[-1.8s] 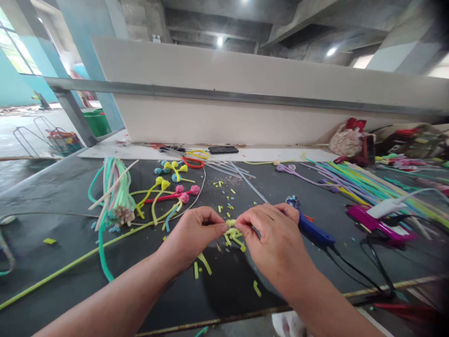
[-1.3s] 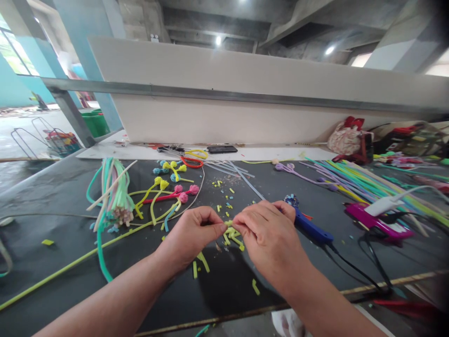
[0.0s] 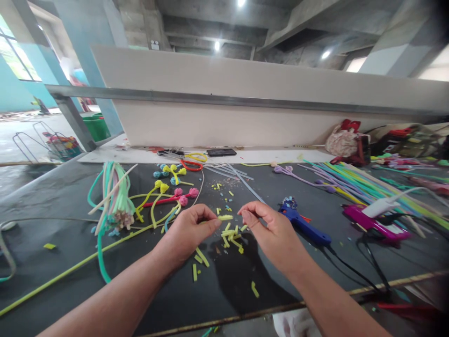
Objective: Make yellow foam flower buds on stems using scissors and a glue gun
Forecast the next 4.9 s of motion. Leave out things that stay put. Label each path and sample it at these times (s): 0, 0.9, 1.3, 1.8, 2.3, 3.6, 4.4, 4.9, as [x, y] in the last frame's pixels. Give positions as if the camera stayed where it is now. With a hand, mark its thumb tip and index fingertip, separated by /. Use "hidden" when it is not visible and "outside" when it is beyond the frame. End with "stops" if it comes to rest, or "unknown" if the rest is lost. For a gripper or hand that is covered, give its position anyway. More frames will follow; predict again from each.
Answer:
yellow foam stem with bud: [224, 218] [221, 216] [224, 224] [225, 229] [230, 232] stops
short yellow foam piece: hidden [224, 234] [230, 224] [235, 228] [238, 225] [234, 228] hidden hidden
left hand: [224, 221]/[215, 226] [220, 218]/[210, 227] [222, 224]/[213, 230] [221, 228]/[216, 231] [223, 231]/[224, 237] stops
right hand: [244, 211]/[240, 218] [232, 229]/[230, 237] [238, 225]/[234, 231] [241, 221]/[240, 229] [245, 216]/[245, 226] [242, 221]/[243, 229] stops

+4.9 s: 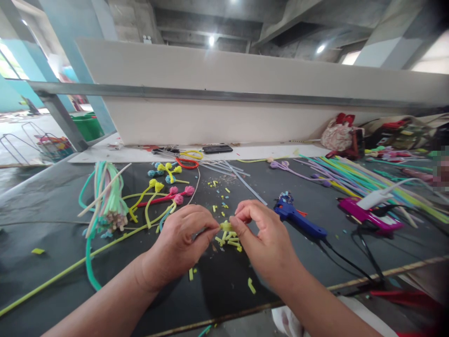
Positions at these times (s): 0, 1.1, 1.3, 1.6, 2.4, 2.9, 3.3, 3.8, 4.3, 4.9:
yellow foam stem with bud: [224, 226] [223, 220] [220, 220] [222, 220] [222, 224] [221, 224] [223, 221] [218, 213] [221, 216] [221, 217]
left hand: [215, 228]/[219, 232] [212, 221]/[213, 227] [212, 220]/[213, 225] [216, 222]/[214, 228] [217, 222]/[212, 228] [215, 226]/[207, 232] [220, 224]/[218, 224] [219, 217]/[214, 223] [222, 219]/[215, 223] [222, 220]/[215, 224]
right hand: [235, 216]/[239, 225] [238, 229]/[226, 208] [238, 229]/[224, 217] [232, 226]/[221, 214] [231, 231]/[219, 221] [228, 229]/[218, 222] [222, 226]/[221, 220] [230, 213]/[234, 220] [230, 216]/[232, 222] [227, 215]/[230, 223]

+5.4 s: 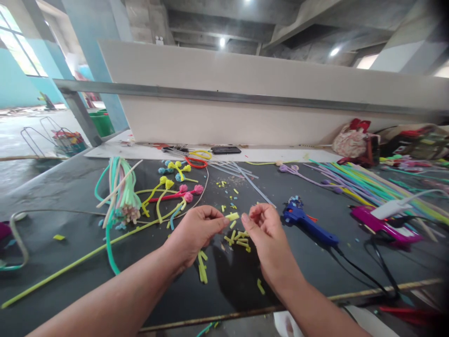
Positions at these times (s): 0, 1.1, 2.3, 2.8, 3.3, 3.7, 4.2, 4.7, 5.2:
yellow foam stem with bud: [232, 217] [232, 219] [238, 231] [231, 218] [224, 210] [228, 214] [233, 221] [233, 221] [232, 225]
left hand: [232, 218]/[223, 225] [232, 220]/[224, 229] [234, 227]/[233, 235] [228, 218]/[217, 223] [222, 214]/[210, 224] [224, 217]/[215, 227] [227, 223]/[220, 231] stops
right hand: [243, 215]/[249, 214] [251, 214]/[243, 211] [245, 240]/[237, 229] [256, 226]/[245, 215] [248, 231]/[245, 237] [248, 218]/[252, 222] [239, 219]/[243, 224] [237, 219]/[242, 224] [235, 220]/[232, 220]

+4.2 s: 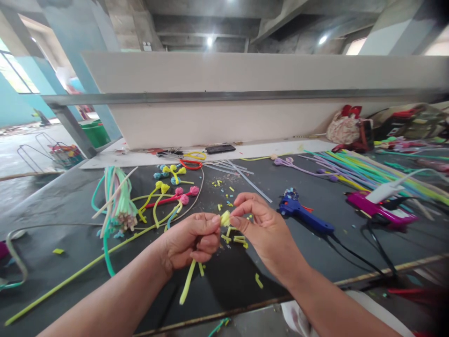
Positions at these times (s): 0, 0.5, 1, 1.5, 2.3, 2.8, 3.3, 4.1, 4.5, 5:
yellow foam stem with bud: [225, 219] [225, 219] [225, 223] [225, 221] [227, 224] [227, 224] [223, 228] [219, 210] [225, 219] [226, 222]
left hand: [220, 222]/[213, 230] [221, 223]/[212, 231] [222, 221]/[215, 231] [228, 221]/[220, 225] [226, 223]/[219, 225] [226, 222]/[219, 224] [220, 228]/[213, 225] [214, 214]/[214, 212] [222, 219]/[222, 221] [227, 224]/[223, 225]
right hand: [231, 217]/[234, 221] [230, 216]/[235, 221] [228, 218]/[225, 218] [229, 215]/[225, 214] [230, 224]/[226, 222] [230, 225]/[227, 225] [227, 227]/[222, 225] [245, 211]/[243, 212] [234, 220]/[235, 226] [236, 218]/[234, 229]

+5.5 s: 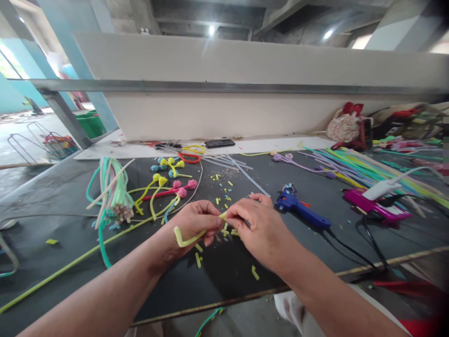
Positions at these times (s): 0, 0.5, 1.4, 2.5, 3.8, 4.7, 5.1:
yellow foam stem with bud: [222, 216] [225, 218] [226, 217] [228, 221] [224, 210] [221, 206] [218, 201]
blue glue gun: [302, 210] [302, 210] [302, 210] [302, 210] [302, 210] [296, 200] [293, 190]
left hand: [229, 221]/[218, 219] [230, 221]/[221, 219] [228, 220]/[223, 220] [230, 225]/[222, 226] [226, 214]/[220, 218] [212, 206]/[213, 205] [210, 208]/[213, 201]
right hand: [232, 216]/[230, 224] [231, 219]/[227, 217] [233, 220]/[226, 219] [231, 223]/[229, 217] [230, 212]/[227, 212] [303, 213]/[299, 194] [280, 204]/[276, 196]

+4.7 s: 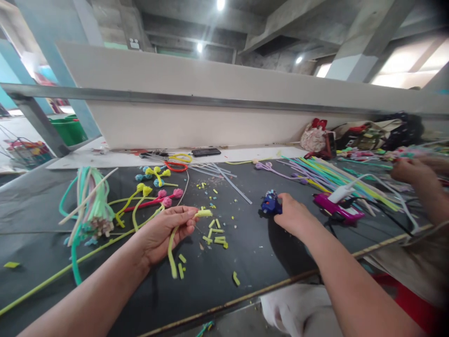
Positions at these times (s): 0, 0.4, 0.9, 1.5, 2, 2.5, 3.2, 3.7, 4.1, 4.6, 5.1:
yellow foam stem with bud: [203, 213] [201, 208] [198, 202] [197, 202] [197, 202] [199, 202] [196, 201] [197, 202] [198, 205] [199, 210] [181, 198]
blue glue gun: [274, 205] [267, 196] [239, 220] [234, 217] [234, 217] [228, 221] [237, 218] [246, 213] [260, 220] [249, 229] [263, 212]
left hand: [195, 214]/[196, 212] [194, 216]/[197, 209] [192, 211]/[193, 205] [192, 210]/[194, 206] [191, 210]/[193, 206] [191, 210]/[193, 205] [191, 210]/[191, 207] [194, 208]/[194, 202] [189, 214]/[185, 181] [189, 218]/[189, 194] [180, 202]/[178, 195]
right hand: [279, 216]/[276, 199] [257, 209]/[254, 202] [229, 230]/[239, 234] [224, 229]/[237, 231] [224, 228]/[233, 230] [220, 234]/[234, 237] [224, 230]/[231, 231] [231, 225]/[234, 220] [244, 234]/[250, 227] [234, 243]/[250, 247] [244, 222]/[247, 218]

